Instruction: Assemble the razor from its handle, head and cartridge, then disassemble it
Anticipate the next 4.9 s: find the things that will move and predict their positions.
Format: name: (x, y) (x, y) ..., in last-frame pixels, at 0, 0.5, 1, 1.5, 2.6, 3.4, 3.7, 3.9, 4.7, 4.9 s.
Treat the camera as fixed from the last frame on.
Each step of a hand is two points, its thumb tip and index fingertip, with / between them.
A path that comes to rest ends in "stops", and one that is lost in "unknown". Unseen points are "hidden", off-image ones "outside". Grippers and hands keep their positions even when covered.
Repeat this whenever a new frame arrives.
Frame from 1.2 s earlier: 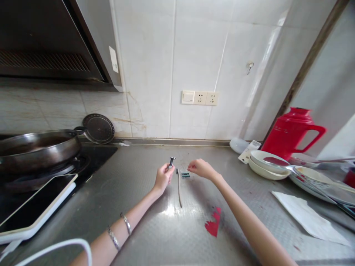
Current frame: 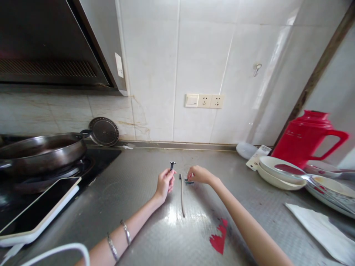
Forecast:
black and silver razor handle: (172, 168) (172, 168) (168, 166) (177, 168) (180, 172) (180, 172) (180, 173) (178, 172) (175, 174) (174, 172)
green and black razor cartridge: (188, 180) (188, 179) (184, 166) (185, 162) (179, 163) (180, 164) (180, 164) (179, 164) (178, 161) (176, 157)
left hand: (174, 170)/(175, 175) (175, 170)/(175, 175) (171, 169)/(171, 175) (177, 174)/(178, 171) (182, 178)/(180, 176) (182, 178)/(179, 177) (182, 178)/(179, 177) (181, 177)/(178, 176) (177, 171)/(179, 170) (175, 168)/(178, 167)
right hand: (191, 180)/(188, 180) (192, 178)/(189, 180) (186, 167)/(182, 168) (186, 164)/(179, 163) (185, 164)/(178, 165) (186, 165)/(180, 166) (187, 166)/(180, 167) (186, 165)/(179, 167) (189, 158)/(187, 161) (187, 162)/(187, 168)

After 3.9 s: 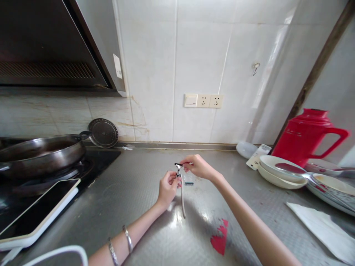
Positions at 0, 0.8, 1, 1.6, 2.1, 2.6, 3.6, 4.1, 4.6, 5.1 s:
black and silver razor handle: (178, 173) (175, 175) (174, 173) (176, 176) (177, 187) stops
green and black razor cartridge: (179, 164) (178, 161) (175, 157) (175, 162) (174, 177) stops
green and black razor cartridge: (171, 174) (171, 174) (171, 174) (171, 174) (171, 174) (171, 174) (170, 173) (167, 168) (177, 176) (178, 180)
left hand: (181, 177)/(178, 177) (177, 172)/(179, 170) (175, 168)/(178, 167) (170, 165)/(172, 164) (160, 163)/(163, 163) (162, 166)/(164, 164) (168, 172)/(169, 171) (166, 169)/(167, 169) (173, 178)/(176, 178) (174, 182)/(177, 182)
right hand: (186, 165)/(179, 167) (189, 159)/(187, 161) (187, 163)/(187, 168) (175, 179)/(181, 188) (178, 189)/(178, 189) (178, 180)/(182, 186) (201, 169)/(202, 179) (198, 171)/(199, 179) (185, 178)/(183, 174) (182, 182)/(180, 180)

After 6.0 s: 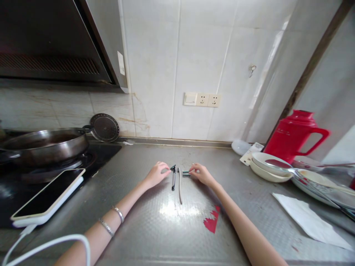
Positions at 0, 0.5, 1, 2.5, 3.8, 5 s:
black and silver razor handle: (174, 179) (174, 179) (174, 179) (190, 168) hidden (232, 182)
slim beige toothbrush: (180, 185) (180, 185) (180, 185) (180, 185) (187, 176) (245, 179)
green and black razor cartridge: (173, 168) (173, 168) (173, 168) (190, 157) hidden (224, 171)
left hand: (170, 171)/(170, 172) (171, 172)/(171, 175) (171, 173)/(170, 176) (193, 178)/(187, 179) (187, 182)/(184, 185) (190, 172)/(188, 167)
right hand: (190, 172)/(190, 173) (190, 173)/(189, 173) (191, 171)/(190, 172) (191, 170)/(191, 171) (221, 174)/(218, 175) (241, 176)/(241, 180)

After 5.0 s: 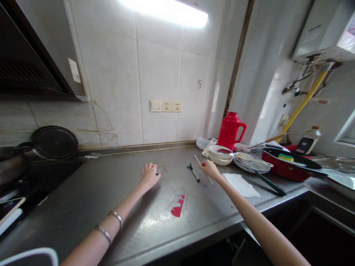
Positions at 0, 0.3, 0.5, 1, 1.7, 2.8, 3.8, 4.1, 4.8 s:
slim beige toothbrush: (203, 168) (202, 173) stops
clear plastic cartridge case: (157, 174) (157, 173) (157, 173) (161, 170) (180, 179) (204, 170) stops
left hand: (159, 173)/(158, 169) (156, 176)/(155, 167) (156, 177)/(156, 169) (161, 176)/(161, 166) (180, 185)/(180, 168) (152, 176)/(154, 171) (146, 180)/(151, 175) (142, 181)/(148, 175) (125, 178)/(124, 174)
right hand: (201, 167)/(201, 170) (201, 172)/(201, 174) (200, 172)/(200, 174) (199, 168)/(195, 166) (187, 185)/(182, 174) (208, 169)/(207, 166) (201, 174)/(203, 176) (200, 174)/(203, 177) (165, 169)/(168, 173)

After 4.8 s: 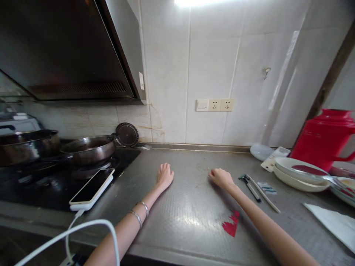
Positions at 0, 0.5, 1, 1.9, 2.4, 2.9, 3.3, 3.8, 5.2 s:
black and silver razor handle: (252, 190) (252, 190) (252, 190) (252, 190) (252, 190) (251, 188) (249, 185) (217, 169) (187, 176)
green and black razor cartridge: (242, 177) (242, 177) (242, 177) (242, 177) (242, 177) (242, 176) (240, 176) (208, 160) (186, 167)
left hand: (172, 171)/(171, 167) (176, 173)/(174, 168) (175, 173)/(174, 168) (173, 173)/(173, 168) (173, 172)/(173, 168) (173, 172)/(173, 167) (173, 172)/(173, 168) (206, 169)/(205, 175) (188, 176)/(185, 178)
right hand: (211, 173)/(213, 177) (210, 175)/(211, 173) (210, 175)/(211, 173) (212, 174)/(212, 170) (254, 186)/(259, 192) (256, 193)/(259, 196) (255, 190)/(257, 193) (222, 176)/(224, 179) (253, 183)/(252, 186)

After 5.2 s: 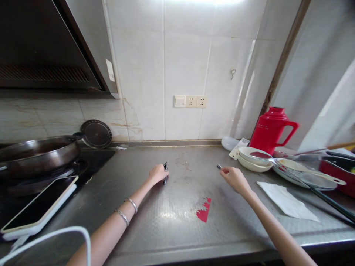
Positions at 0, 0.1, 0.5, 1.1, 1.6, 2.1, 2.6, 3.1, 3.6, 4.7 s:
slim beige toothbrush: (227, 177) (228, 177) (229, 177) (219, 176) (177, 175) stops
clear plastic cartridge case: (231, 173) (231, 173) (231, 173) (231, 173) (231, 173) (231, 173) (231, 173) (233, 172) (233, 170) (186, 171)
left hand: (167, 173)/(164, 175) (168, 172)/(164, 175) (165, 173)/(161, 180) (166, 176)/(164, 178) (167, 175)/(164, 178) (166, 172)/(164, 178) (162, 165)/(160, 173) (161, 164)/(159, 172) (166, 166)/(164, 171) (186, 178)/(184, 170)
right hand: (222, 172)/(222, 175) (225, 171)/(225, 173) (227, 175)/(230, 177) (216, 173)/(220, 178) (177, 173)/(179, 173) (177, 170)/(179, 173) (225, 172)/(220, 167) (241, 177)/(230, 167) (238, 176)/(229, 166) (198, 182)/(189, 163)

